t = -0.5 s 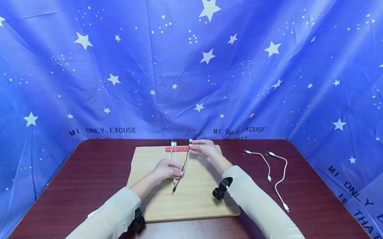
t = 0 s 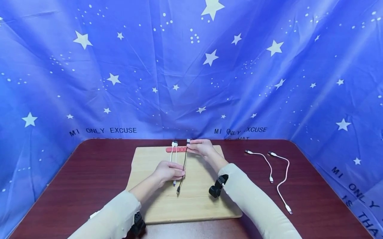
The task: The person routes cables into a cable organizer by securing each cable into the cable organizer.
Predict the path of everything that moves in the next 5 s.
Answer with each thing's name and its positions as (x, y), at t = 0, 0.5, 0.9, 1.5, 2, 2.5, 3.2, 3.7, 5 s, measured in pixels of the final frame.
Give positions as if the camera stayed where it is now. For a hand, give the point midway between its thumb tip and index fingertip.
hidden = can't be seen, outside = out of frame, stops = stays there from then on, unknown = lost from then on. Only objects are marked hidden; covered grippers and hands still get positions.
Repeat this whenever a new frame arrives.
black USB cable: (184, 166) (185, 164) (183, 162) (181, 160) (178, 157) (177, 157) (181, 156) (183, 160) (183, 160)
left hand: (187, 172) (190, 174) (189, 178) (186, 178) (184, 175) (183, 174) (184, 175) (183, 171) (197, 162)
right hand: (191, 144) (190, 143) (190, 142) (187, 142) (183, 142) (182, 144) (182, 144) (193, 142) (237, 143)

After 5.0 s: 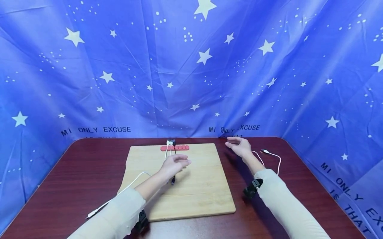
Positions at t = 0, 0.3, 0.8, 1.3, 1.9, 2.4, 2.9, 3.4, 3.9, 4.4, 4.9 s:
short white USB cable: (259, 157) (259, 157) (259, 157) (258, 157) (259, 162) (260, 164) (255, 166) (245, 167) (241, 165) (237, 159) (231, 158)
left hand: (191, 160) (193, 159) (195, 159) (196, 159) (201, 159) (209, 159) (212, 159) (214, 160) (216, 160) (219, 162) (225, 166)
right hand: (230, 141) (242, 141) (249, 146) (248, 150) (249, 154) (248, 154) (248, 152) (243, 150) (239, 144) (235, 139) (227, 137)

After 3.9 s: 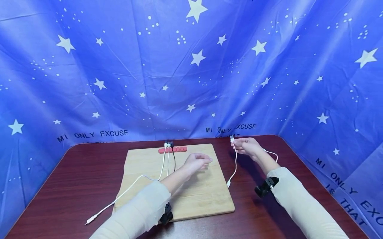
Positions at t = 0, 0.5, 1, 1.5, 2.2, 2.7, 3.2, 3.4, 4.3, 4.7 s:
short white USB cable: (236, 164) (232, 158) (226, 158) (224, 158) (221, 159) (218, 160) (213, 161) (211, 161) (202, 162) (199, 160)
left hand: (214, 160) (217, 161) (223, 165) (222, 170) (220, 173) (217, 173) (213, 173) (210, 173) (201, 173) (198, 173)
right hand: (236, 143) (231, 138) (224, 137) (218, 137) (215, 139) (213, 140) (210, 140) (208, 140) (204, 141) (202, 141)

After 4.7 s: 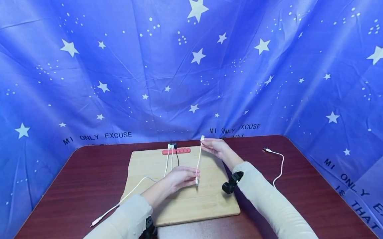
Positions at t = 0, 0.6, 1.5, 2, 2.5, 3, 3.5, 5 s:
short white USB cable: (199, 161) (197, 160) (192, 161) (189, 161) (183, 158) (180, 157) (178, 158) (180, 161)
left hand: (201, 174) (199, 174) (195, 174) (192, 174) (190, 172) (186, 172) (184, 174) (183, 175)
right hand: (205, 142) (204, 142) (197, 144) (193, 144) (188, 142) (184, 142) (182, 145) (191, 144)

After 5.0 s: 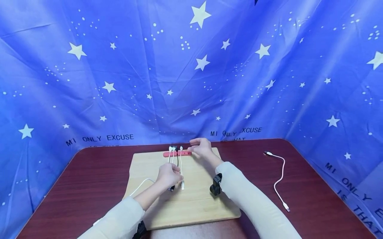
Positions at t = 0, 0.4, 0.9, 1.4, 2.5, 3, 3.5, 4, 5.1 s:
longer white USB cable: (281, 179) (281, 179) (281, 179) (281, 179) (281, 179) (280, 181) (274, 183) (269, 181) (246, 178)
left hand: (184, 176) (188, 173) (194, 171) (197, 170) (205, 171) (208, 172) (211, 172) (213, 173) (249, 185)
right hand: (192, 146) (201, 147) (216, 147) (233, 147) (275, 151) (278, 157) (276, 158) (268, 155) (248, 151)

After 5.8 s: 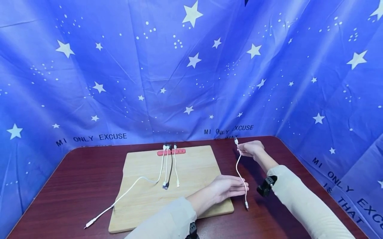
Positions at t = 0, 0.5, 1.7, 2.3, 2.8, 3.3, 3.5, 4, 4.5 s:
longer white USB cable: (239, 175) (236, 172) (221, 171) (216, 174) (208, 174) (202, 174) (200, 174) (196, 176) (191, 176)
left hand: (248, 184) (244, 183) (229, 182) (222, 185) (214, 185) (208, 184) (206, 185) (200, 188) (195, 187)
right hand: (240, 147) (237, 144) (223, 140) (215, 140) (208, 142) (204, 141) (202, 141) (198, 143) (193, 144)

